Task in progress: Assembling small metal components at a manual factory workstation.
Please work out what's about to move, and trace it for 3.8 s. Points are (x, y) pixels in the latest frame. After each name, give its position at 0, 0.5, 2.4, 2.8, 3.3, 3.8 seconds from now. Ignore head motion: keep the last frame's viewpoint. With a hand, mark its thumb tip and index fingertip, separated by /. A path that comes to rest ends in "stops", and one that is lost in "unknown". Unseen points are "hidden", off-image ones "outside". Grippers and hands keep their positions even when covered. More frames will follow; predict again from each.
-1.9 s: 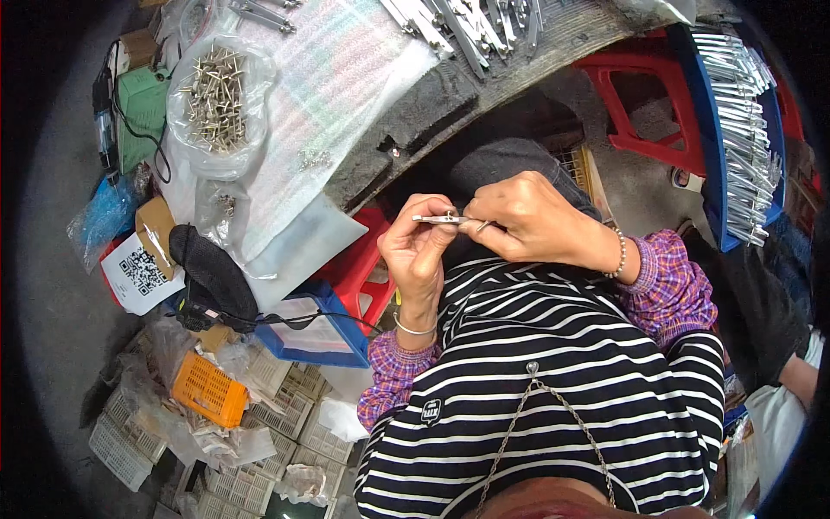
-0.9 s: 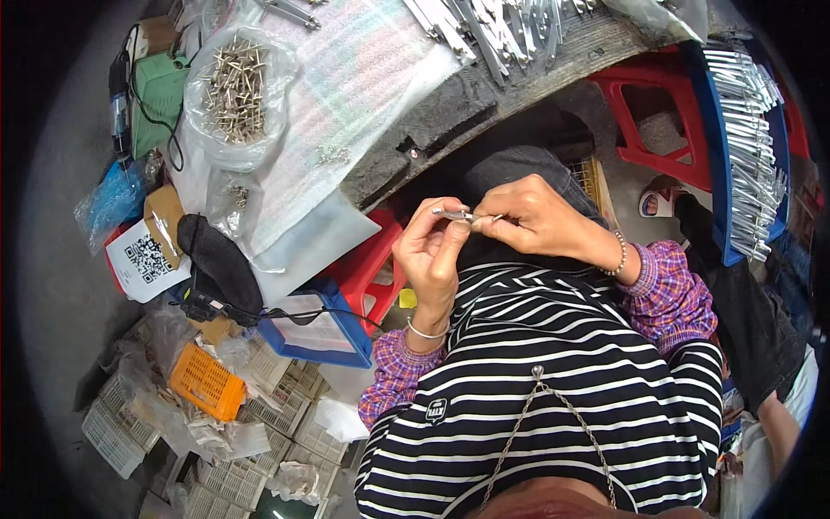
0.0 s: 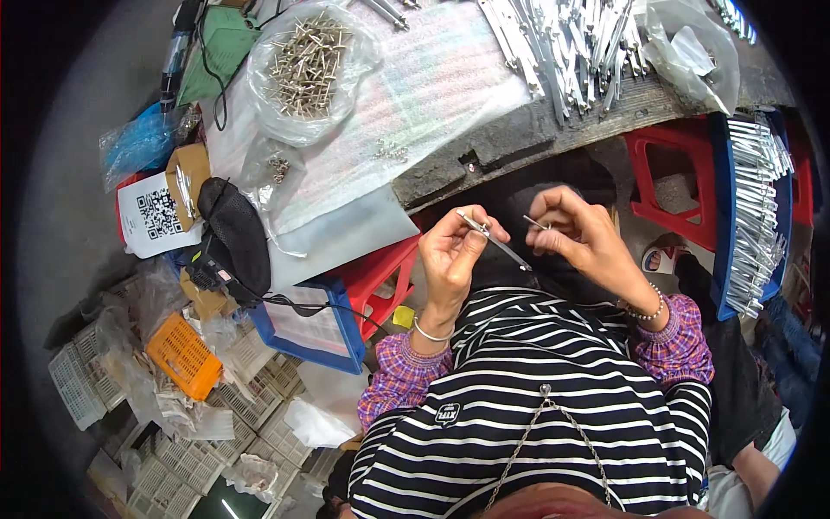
thin threaded rod with thumbwheel: (546, 228) (550, 222) (535, 241) (518, 249) (514, 249) (508, 243)
right hand: (542, 232)/(535, 222) (553, 231)/(541, 221) (534, 255)/(529, 231) (522, 271)/(521, 251) (522, 268)/(521, 247) (523, 263)/(527, 254)

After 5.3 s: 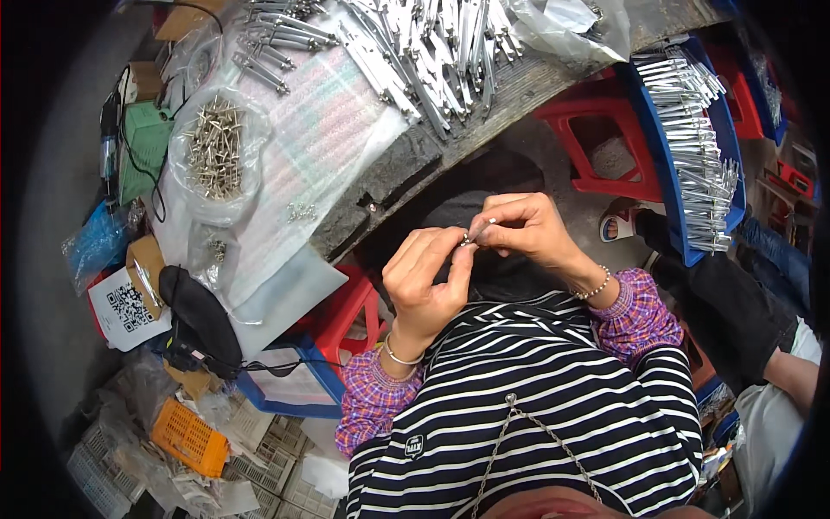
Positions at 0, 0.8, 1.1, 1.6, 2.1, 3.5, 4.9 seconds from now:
silver metal compass leg: (472, 235) (452, 225) (423, 229) (414, 246) (416, 245) (551, 340) hidden
thin threaded rod with thumbwheel: (472, 241) (452, 240) (445, 240) (436, 255) (441, 257) (520, 354) hidden
left hand: (462, 244)/(460, 234) (442, 239)/(440, 225) (425, 235)/(422, 223) (427, 246)/(420, 238) (429, 245)/(426, 234) (555, 390)/(574, 364) (582, 30)/(589, 26)
right hand: (479, 236)/(471, 236) (461, 233)/(450, 231) (478, 218)/(463, 211) (496, 105)/(472, 91) (405, 8)/outside (390, 55)/(371, 58) (527, 198)/(507, 179)

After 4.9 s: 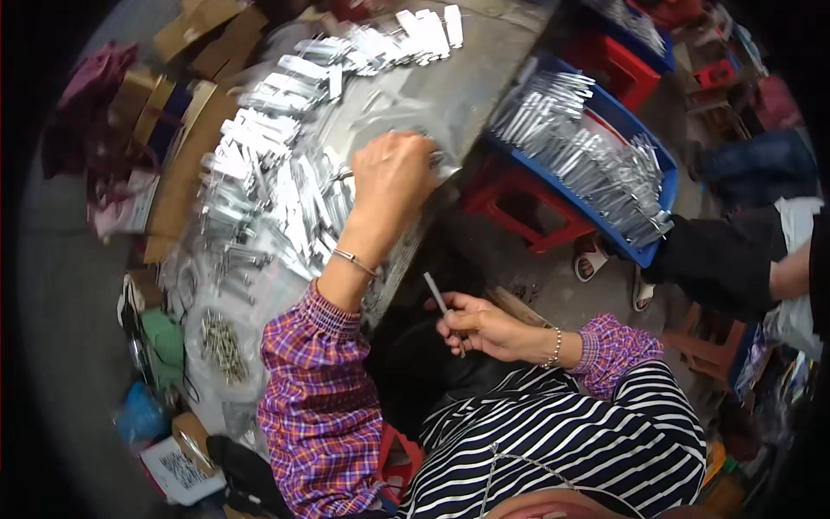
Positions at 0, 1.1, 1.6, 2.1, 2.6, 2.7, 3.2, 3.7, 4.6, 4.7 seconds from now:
silver metal compass leg: hidden (416, 147) (406, 145) (329, 319) (291, 442) (296, 445) (302, 441) (302, 440) (341, 402) (344, 402)
thin threaded rod with thumbwheel: hidden hidden hidden hidden (310, 448) (317, 451) (322, 448) (322, 446) (363, 413) (365, 413)
silver metal compass leg: (445, 309) (462, 347) (467, 330) (427, 333) (303, 360) (295, 363) (296, 382) (298, 391) (370, 347) (374, 347)
small metal pivot nut: hidden hidden hidden hidden (296, 424) (302, 428) (312, 426) (313, 425) (358, 384) (361, 384)
left hand: (418, 164)/(424, 153) (417, 154)/(406, 151) (407, 147)/(403, 139) (291, 304)/(291, 288) (298, 427)/(292, 420) (304, 431)/(297, 423) (312, 428)/(307, 421) (312, 425)/(308, 418) (360, 389)/(350, 381) (364, 388)/(354, 382)
right hand: (445, 319)/(430, 308) (469, 369)/(442, 354) (468, 338)/(459, 346) (426, 339)/(431, 346) (314, 362)/(306, 354) (305, 362)/(295, 357) (302, 369)/(298, 371) (303, 376)/(302, 373) (367, 379)/(364, 373) (371, 380)/(367, 373)

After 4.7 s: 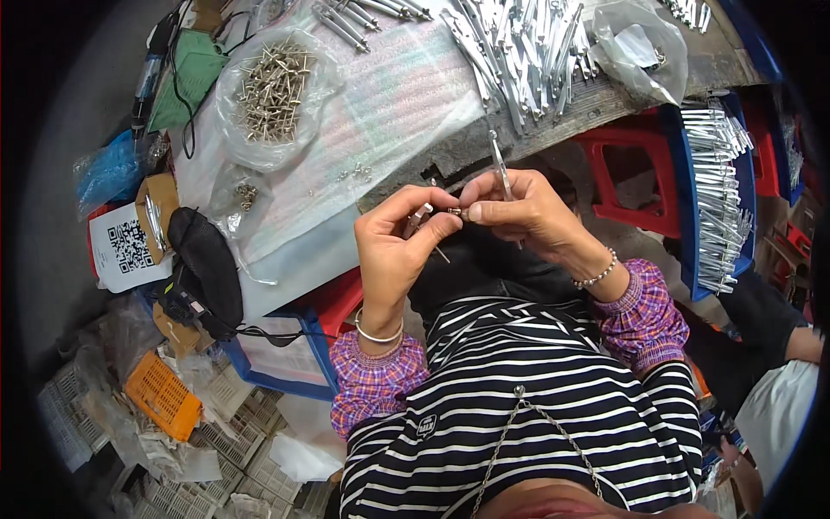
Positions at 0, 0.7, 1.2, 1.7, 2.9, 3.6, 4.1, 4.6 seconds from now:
silver metal compass leg: (416, 221) (431, 225) (434, 223) (442, 222) (460, 226) (458, 223) (466, 210) (477, 232)
thin threaded rod with thumbwheel: (437, 249) (445, 252) (456, 249) (464, 247) (472, 262) (477, 257) (494, 219) (501, 228)
silver metal compass leg: (503, 178) (506, 188) (517, 204) (507, 218) (502, 245) (507, 244) (514, 238) (518, 232)
small metal pivot nut: (455, 210) (467, 220) (470, 217) (476, 214) (492, 235) (499, 234) (513, 223) (522, 218)
left hand: (456, 218)/(449, 203) (465, 232)/(463, 214) (471, 226)/(466, 212) (477, 219)/(471, 206) (495, 241)/(486, 211) (498, 244)/(490, 214) (491, 219)/(490, 203) (492, 235)/(491, 216)
right hand: (473, 212)/(466, 202) (473, 216)/(464, 204) (510, 195)/(478, 193) (513, 208)/(490, 201) (503, 242)/(490, 236) (502, 242)/(500, 242) (511, 234)/(497, 220) (519, 228)/(508, 213)

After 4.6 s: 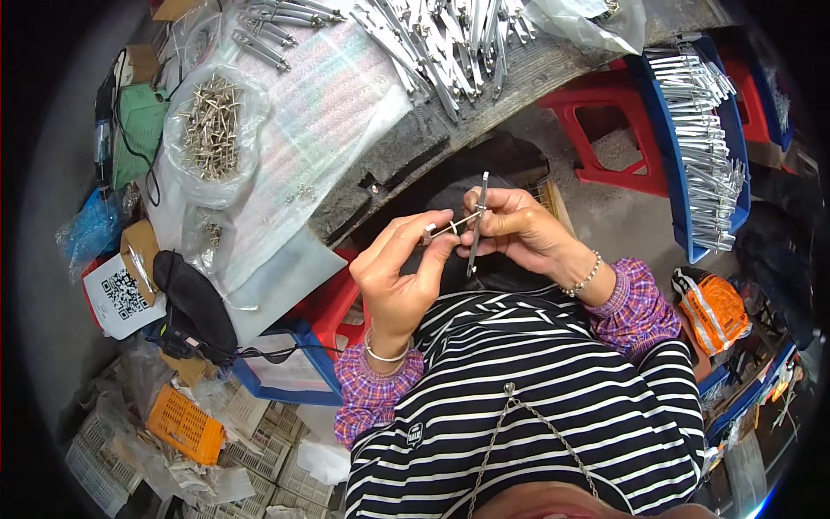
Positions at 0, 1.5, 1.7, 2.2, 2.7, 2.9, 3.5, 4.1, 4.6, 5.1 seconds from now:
silver metal compass leg: (428, 235) (421, 227) (431, 230) (442, 220) (445, 221) (446, 224) (454, 224) (453, 233) (453, 234) (451, 227)
thin threaded rod with thumbwheel: (453, 226) (450, 221) (459, 224) (465, 207) (467, 213) (469, 216) (461, 214) (459, 224) (460, 225) (454, 217)
silver metal compass leg: (477, 224) (479, 206) (465, 222) (474, 211) (477, 214) (478, 217) (474, 217) (472, 225) stops
small metal pivot nut: (480, 209) (480, 207) (465, 219) (474, 203) (475, 208) (478, 211) hidden hidden hidden hidden
right hand: (477, 219)/(464, 205) (473, 220)/(468, 202) (468, 228)/(463, 211) (471, 212)/(464, 190) (472, 219)/(464, 200) (473, 224)/(466, 203) (469, 224)/(463, 202) (466, 229)/(462, 212) stops

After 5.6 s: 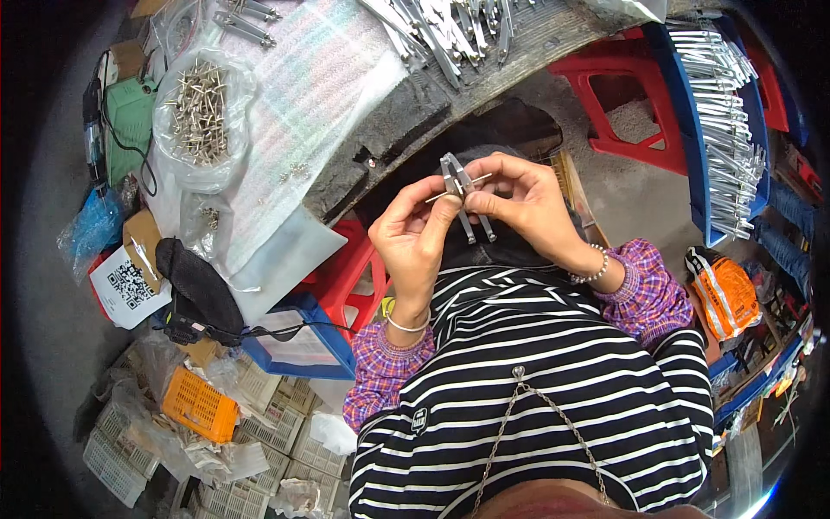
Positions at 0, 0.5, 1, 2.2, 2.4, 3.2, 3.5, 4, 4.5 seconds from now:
silver metal compass leg: (458, 201) (467, 202) (441, 230) (474, 235) (460, 244) (466, 212) (463, 204) stops
thin threaded rod with thumbwheel: (459, 188) (471, 198) (471, 225) (474, 229) (474, 245) (469, 199) (464, 194) stops
silver metal compass leg: (472, 196) (483, 204) (466, 219) (486, 233) (481, 242) (481, 205) (475, 201) stops
left hand: (453, 199)/(444, 180) (462, 215)/(454, 187) (450, 211)/(378, 144) (451, 222)/(453, 203) (422, 203)/(418, 191) (466, 215)/(451, 186) (461, 209)/(442, 184) (458, 204)/(441, 177) (459, 204)/(447, 181)
right hand: (471, 204)/(463, 180) (479, 205)/(472, 188) (479, 234)/(473, 216) (484, 228)/(472, 210) (483, 244)/(470, 229) (477, 206)/(472, 184) (474, 202)/(467, 175) (476, 206)/(467, 181) (478, 208)/(471, 186)

